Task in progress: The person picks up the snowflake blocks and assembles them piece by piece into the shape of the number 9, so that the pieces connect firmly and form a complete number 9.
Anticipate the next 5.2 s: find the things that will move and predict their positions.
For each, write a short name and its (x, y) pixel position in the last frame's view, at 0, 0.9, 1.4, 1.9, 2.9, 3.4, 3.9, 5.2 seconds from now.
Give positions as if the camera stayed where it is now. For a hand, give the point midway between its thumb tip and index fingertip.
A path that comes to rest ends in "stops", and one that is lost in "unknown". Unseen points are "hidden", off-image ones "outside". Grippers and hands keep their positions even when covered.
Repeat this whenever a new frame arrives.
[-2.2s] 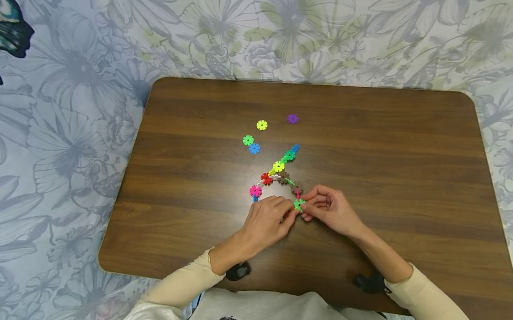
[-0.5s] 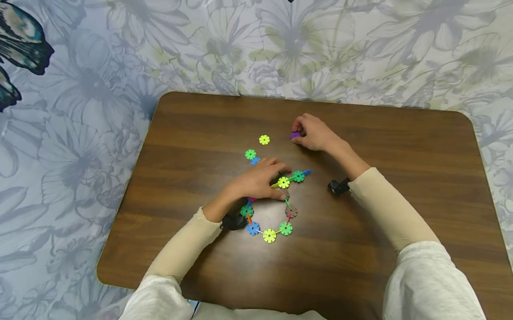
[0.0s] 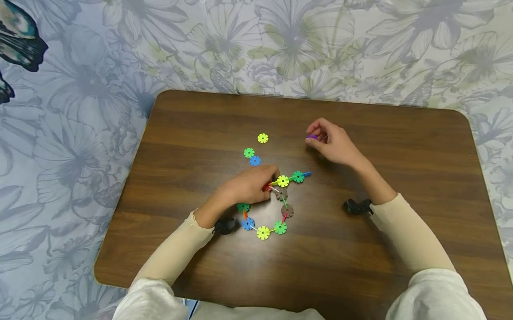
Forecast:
multicolored snowflake block ring with tail: (272, 198) (273, 201) (269, 208) (265, 209) (264, 210) (262, 210) (262, 209) (247, 213)
purple snowflake block: (313, 137) (307, 190) (302, 192) (299, 191) (301, 173) (297, 171) (296, 170) (262, 166)
left hand: (266, 186) (270, 190) (279, 179) (282, 183) (277, 180) (275, 180) (275, 180) (248, 174)
right hand: (301, 138) (295, 180) (291, 185) (290, 184) (297, 170) (293, 167) (291, 167) (255, 154)

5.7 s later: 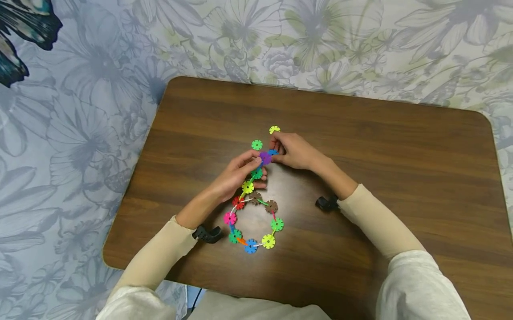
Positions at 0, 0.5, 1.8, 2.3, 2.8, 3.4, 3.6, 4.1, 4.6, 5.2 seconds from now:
purple snowflake block: (265, 158) (268, 156) (271, 157) (271, 157) (274, 157) (256, 160) (255, 162) (257, 160) stops
blue snowflake block: (273, 153) (279, 156) (281, 156) (280, 156) (280, 156) (263, 158) (261, 157) (262, 157) (269, 157) (271, 159)
green snowflake block: (256, 145) (256, 145) (256, 145) (256, 145) (256, 145) (256, 145) (257, 144) (270, 146) (278, 152) (279, 156)
right hand: (264, 153) (276, 157) (277, 158) (276, 157) (275, 159) (257, 144) (250, 144) (265, 143) (273, 150) (276, 155)

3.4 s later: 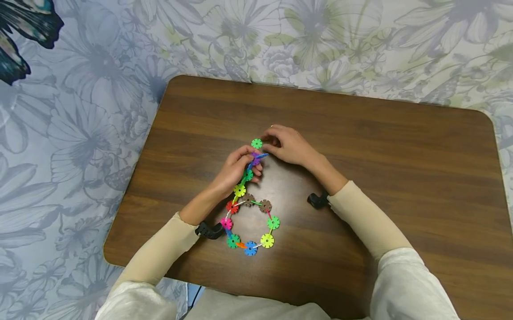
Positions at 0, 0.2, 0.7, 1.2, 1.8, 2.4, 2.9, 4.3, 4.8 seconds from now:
green snowflake block: (256, 143) (256, 143) (269, 144) (277, 151) (279, 155) (273, 150) (270, 157) stops
yellow snowflake block: (274, 130) (274, 130) (274, 130) (274, 130) (274, 130) (274, 130) (274, 131) (283, 155) (281, 156)
left hand: (251, 155) (251, 154) (254, 156) (260, 155) (264, 156) (259, 154) (260, 154) stops
right hand: (256, 143) (250, 143) (264, 142) (273, 149) (275, 153) (274, 139) (269, 132) (280, 156) (278, 155)

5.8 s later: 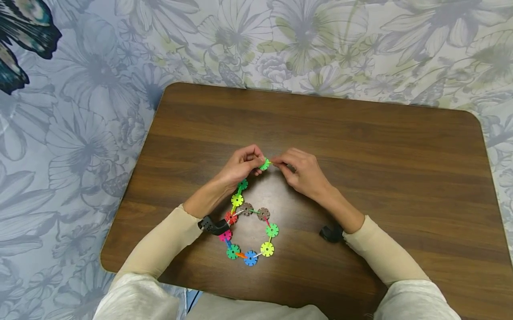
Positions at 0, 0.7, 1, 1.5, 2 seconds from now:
multicolored snowflake block ring with tail: (244, 216) (245, 214) (249, 211) (248, 206) (261, 174)
purple snowflake block: (256, 169) (262, 166) (264, 165) (278, 168) (315, 179)
blue snowflake block: hidden hidden (272, 164) (286, 169) hidden
green snowflake block: (265, 164) (271, 162) (280, 162) (294, 170) (325, 198)
yellow snowflake block: (271, 162) (278, 161) (290, 158) (299, 165) (332, 204)
left hand: (258, 160) (262, 157) (236, 195) (223, 203) (252, 158)
right hand: (268, 163) (273, 162) (281, 160) (285, 162) (309, 178)

